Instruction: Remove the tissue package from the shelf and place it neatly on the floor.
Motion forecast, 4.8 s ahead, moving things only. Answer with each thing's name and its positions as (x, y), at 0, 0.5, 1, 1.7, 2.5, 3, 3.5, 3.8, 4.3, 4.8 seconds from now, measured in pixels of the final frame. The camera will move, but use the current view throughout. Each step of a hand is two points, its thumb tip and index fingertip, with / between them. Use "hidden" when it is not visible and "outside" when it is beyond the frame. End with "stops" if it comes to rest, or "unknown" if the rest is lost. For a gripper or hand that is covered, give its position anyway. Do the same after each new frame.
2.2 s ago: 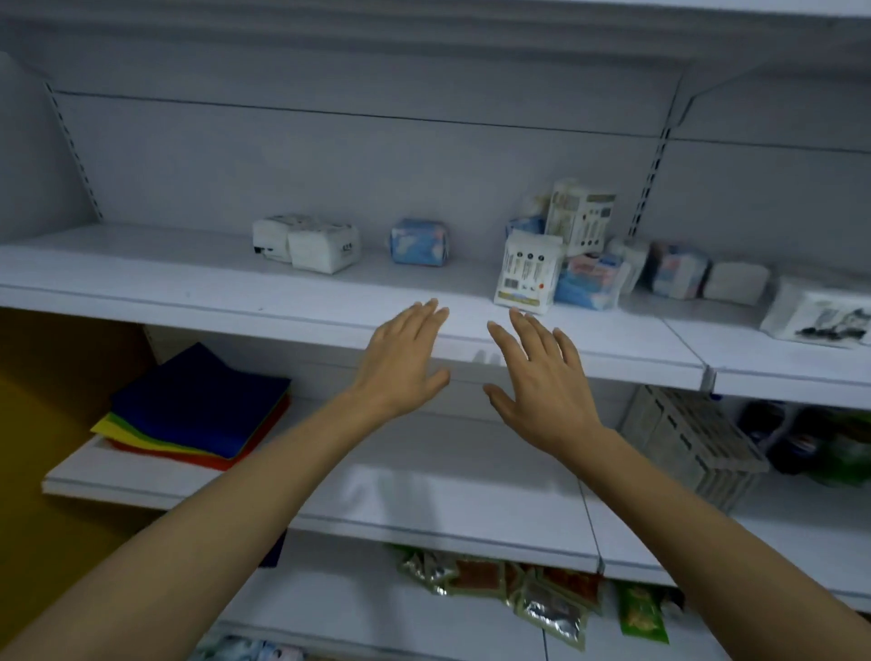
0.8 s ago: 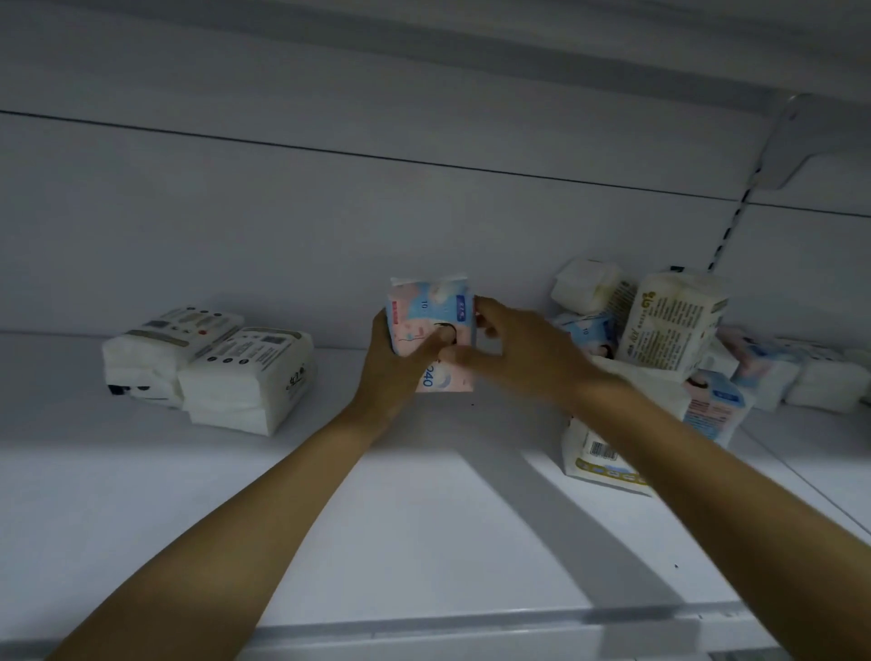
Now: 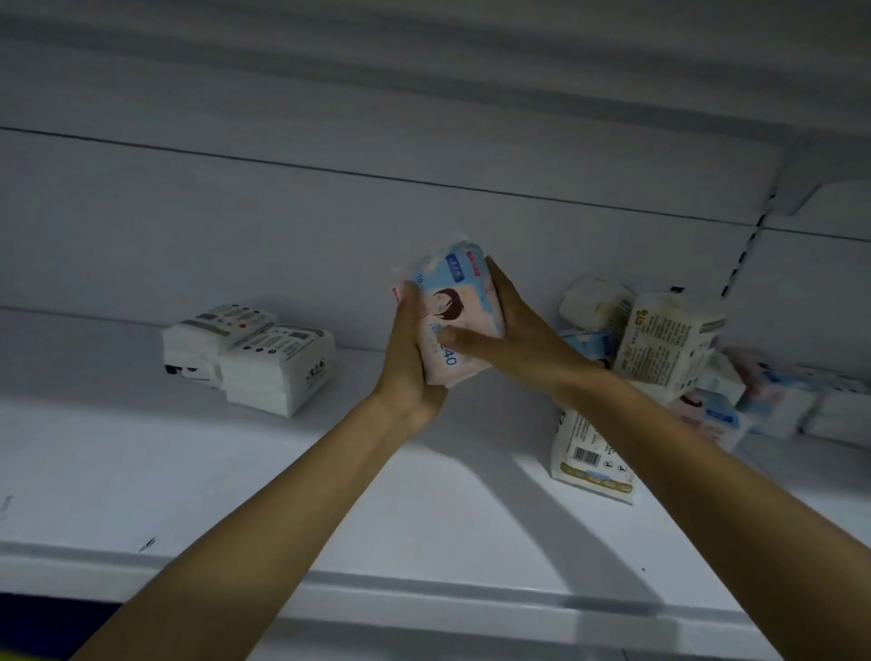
pink and blue tissue pack: (455, 313) (568, 580) outside outside outside outside stops
left hand: (424, 285)/(470, 284) (504, 486)/(518, 489) outside outside outside outside outside outside outside outside
right hand: (436, 337)/(454, 273) (555, 656)/(532, 507) unknown

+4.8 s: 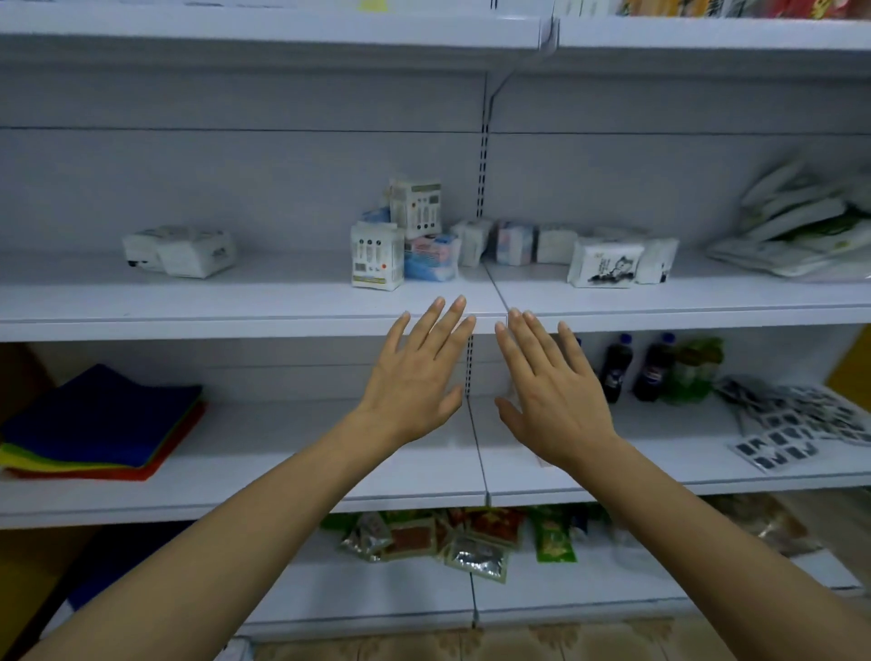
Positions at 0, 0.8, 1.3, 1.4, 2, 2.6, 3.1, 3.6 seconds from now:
pink and blue tissue pack: (431, 258) (431, 258) (413, 248) (414, 248) (439, 226) (372, 290) (98, 428) outside
left hand: (453, 391)/(461, 318) (400, 277)/(403, 249) (409, 264)/(380, 220) (412, 261)/(381, 214) (445, 232)/(416, 216) (337, 285)/(364, 306) (94, 432)/(64, 437) outside
right hand: (501, 399)/(510, 326) (430, 266)/(449, 223) (404, 223)/(415, 234) (409, 220)/(415, 238) (480, 207)/(463, 235) (386, 272)/(380, 273) (130, 391)/(135, 408) outside

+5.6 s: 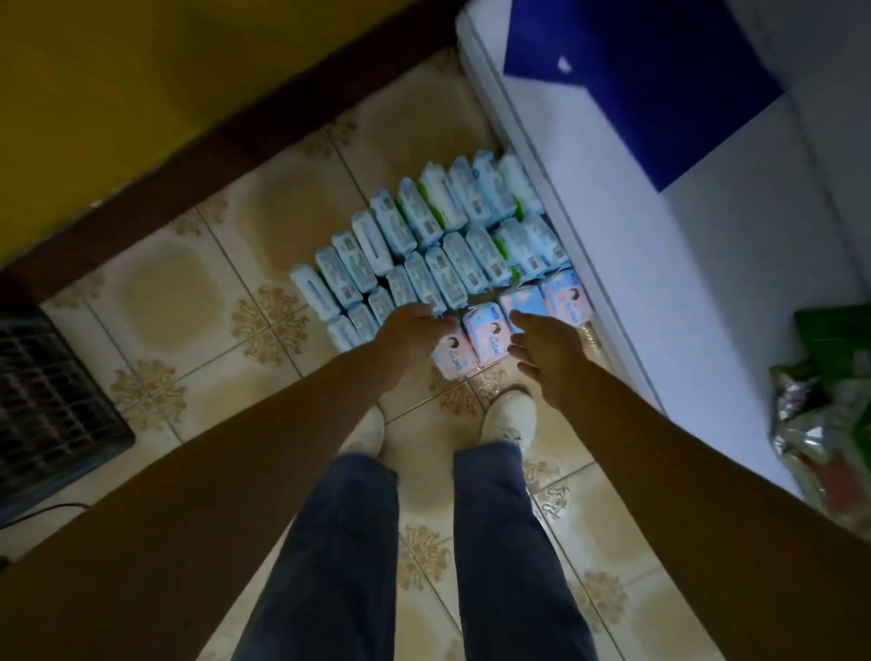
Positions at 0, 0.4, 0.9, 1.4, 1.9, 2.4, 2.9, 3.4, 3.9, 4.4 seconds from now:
left hand: (459, 316)/(435, 313) (559, 378)/(504, 52) unknown

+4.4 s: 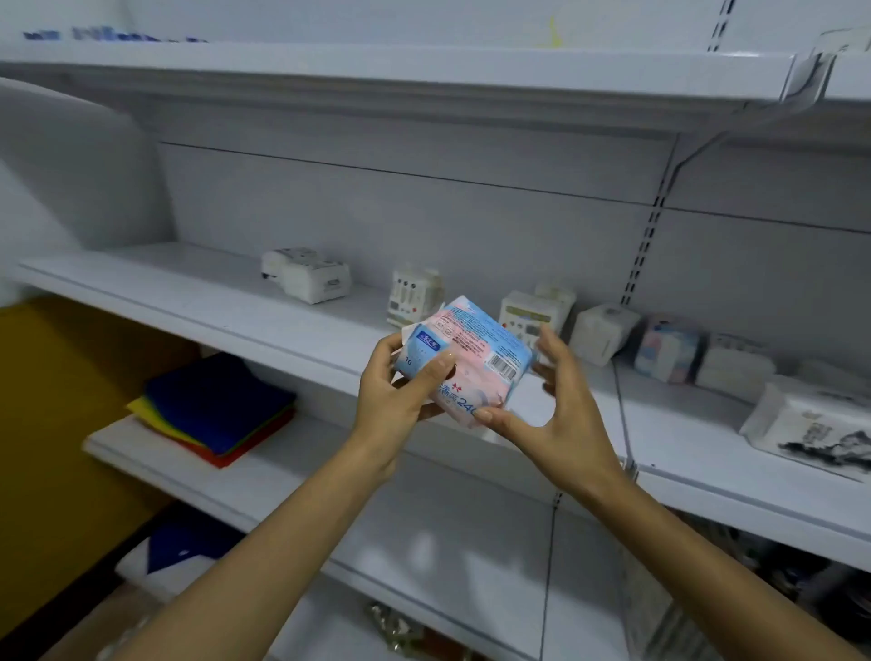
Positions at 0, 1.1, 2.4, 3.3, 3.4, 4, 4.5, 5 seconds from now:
pink and blue tissue pack: (463, 360) outside outside outside outside stops
left hand: (451, 357)/(430, 336) outside outside outside outside outside outside/(83, 544) outside
right hand: (474, 410)/(528, 329) outside outside outside outside outside/(37, 555) outside/(104, 594) outside

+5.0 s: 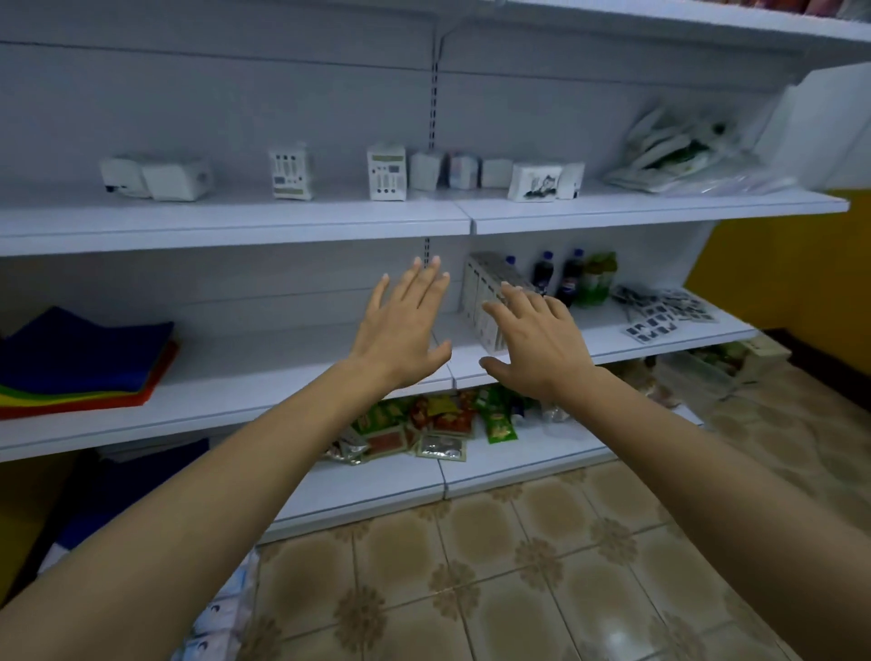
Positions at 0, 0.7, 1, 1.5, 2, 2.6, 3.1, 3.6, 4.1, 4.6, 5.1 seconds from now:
pink and blue tissue pack: (463, 172) (463, 172) (463, 172) (467, 166) (461, 172) (450, 129) (415, 154) (331, 314) (143, 419) (3, 517) (111, 640)
left hand: (453, 334)/(444, 263) (480, 208)/(471, 168) (470, 196)/(459, 163) (478, 174)/(464, 149) (475, 164)/(462, 154) (468, 107)/(446, 102) (441, 122)/(383, 137) (349, 298)/(290, 316) (163, 397)/(79, 454) outside (101, 630)/(84, 641)
right hand: (478, 355)/(484, 296) (496, 221)/(499, 183) (483, 196)/(485, 168) (486, 159)/(488, 146) (504, 145)/(500, 137) (469, 96)/(465, 110) (454, 163)/(433, 120) (421, 323)/(339, 248) (175, 439)/(149, 386) outside (125, 638)/(144, 628)

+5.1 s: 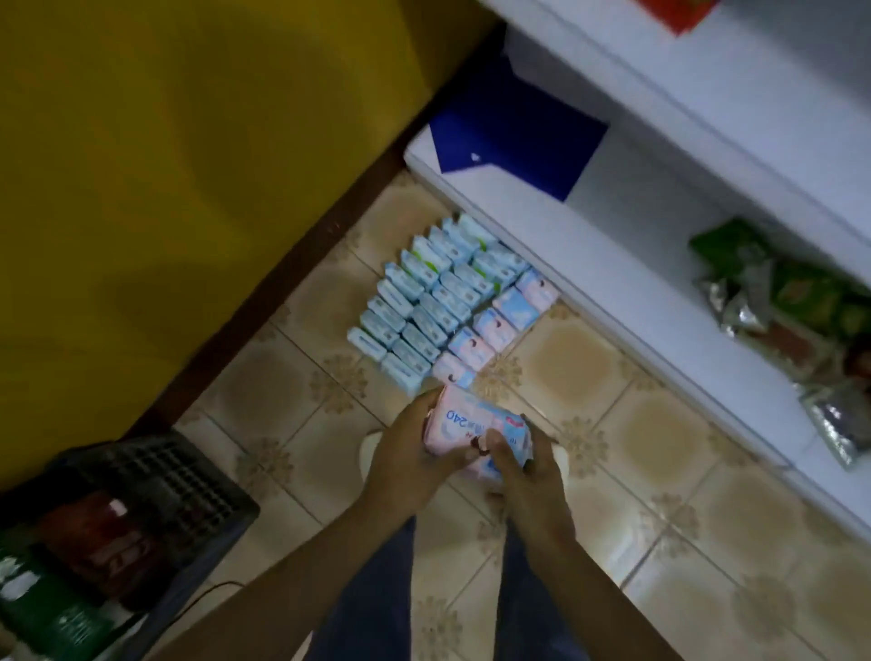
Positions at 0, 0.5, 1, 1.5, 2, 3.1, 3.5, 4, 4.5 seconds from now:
pink and blue tissue pack: (476, 432) (437, 415) (437, 398) (441, 407) (441, 407) hidden hidden hidden hidden
left hand: (485, 442)/(454, 399) (437, 420)/(424, 406) (428, 410)/(425, 401) (445, 398)/(447, 355) (579, 235)/(697, 36) unknown
right hand: (485, 434)/(497, 422) (446, 420)/(454, 418) (453, 417)/(463, 408) (483, 411)/(505, 373) (685, 285)/(762, 92) unknown

